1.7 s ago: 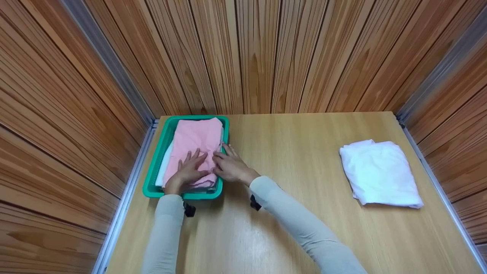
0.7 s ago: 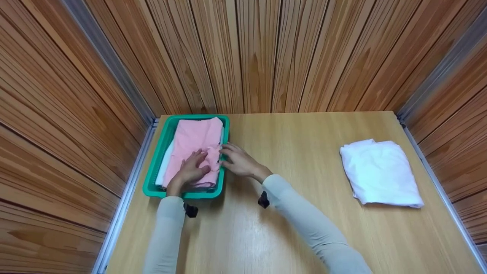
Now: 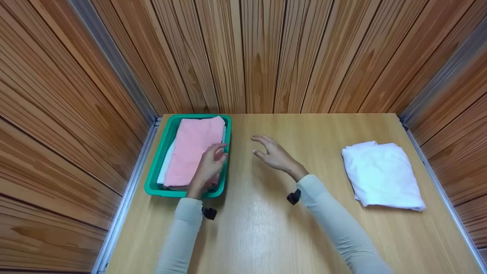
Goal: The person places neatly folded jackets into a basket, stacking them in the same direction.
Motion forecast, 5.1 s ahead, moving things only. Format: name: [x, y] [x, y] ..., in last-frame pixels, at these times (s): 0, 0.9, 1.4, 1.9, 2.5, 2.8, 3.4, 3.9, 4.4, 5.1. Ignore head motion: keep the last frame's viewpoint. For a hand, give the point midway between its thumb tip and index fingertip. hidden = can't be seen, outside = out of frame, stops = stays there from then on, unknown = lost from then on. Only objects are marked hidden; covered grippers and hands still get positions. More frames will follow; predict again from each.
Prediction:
white folded jacket: [382, 175] [382, 175] [382, 175] [382, 175] [382, 175] [377, 174] [372, 175] [364, 175] [344, 174] [317, 171]
left hand: [232, 150] [283, 155] [312, 158] [325, 161] [333, 165] [332, 167] [329, 167] [322, 168] [309, 167] [294, 166]
right hand: [256, 145] [315, 137] [349, 140] [377, 146] [399, 162] [403, 167] [399, 171] [394, 169] [373, 166] [345, 164]

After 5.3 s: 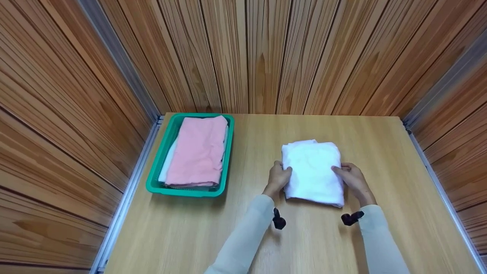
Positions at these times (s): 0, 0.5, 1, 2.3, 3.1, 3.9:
white folded jacket: [312, 172] [304, 173] [303, 173] [298, 174] [294, 174] [290, 168]
left hand: [291, 166] [286, 165] [283, 159] [290, 163] [286, 163] [282, 156]
right hand: [341, 166] [329, 166] [324, 165] [316, 166] unknown

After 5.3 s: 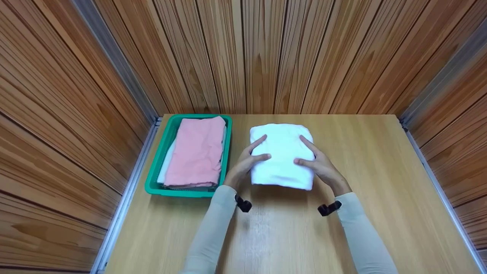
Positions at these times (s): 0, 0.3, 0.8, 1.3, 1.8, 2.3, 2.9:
white folded jacket: [282, 155] [279, 153] [271, 150] [262, 147] [251, 146] [239, 144] [226, 144]
left hand: [272, 145] [268, 142] [260, 138] [251, 136] [239, 136] [227, 135] [212, 135]
right hand: [302, 148] [298, 145] [291, 142] [281, 139] [270, 138] [258, 137] [244, 135]

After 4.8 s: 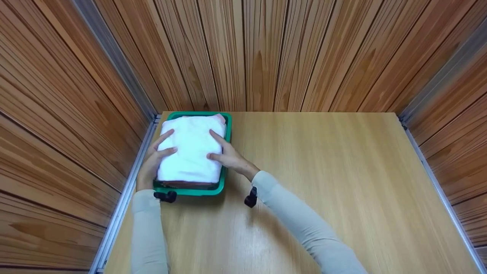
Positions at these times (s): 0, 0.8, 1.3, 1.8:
left hand: [179, 139] [180, 144] [191, 147] unknown
right hand: [212, 142] [215, 148] [216, 153] [215, 155]

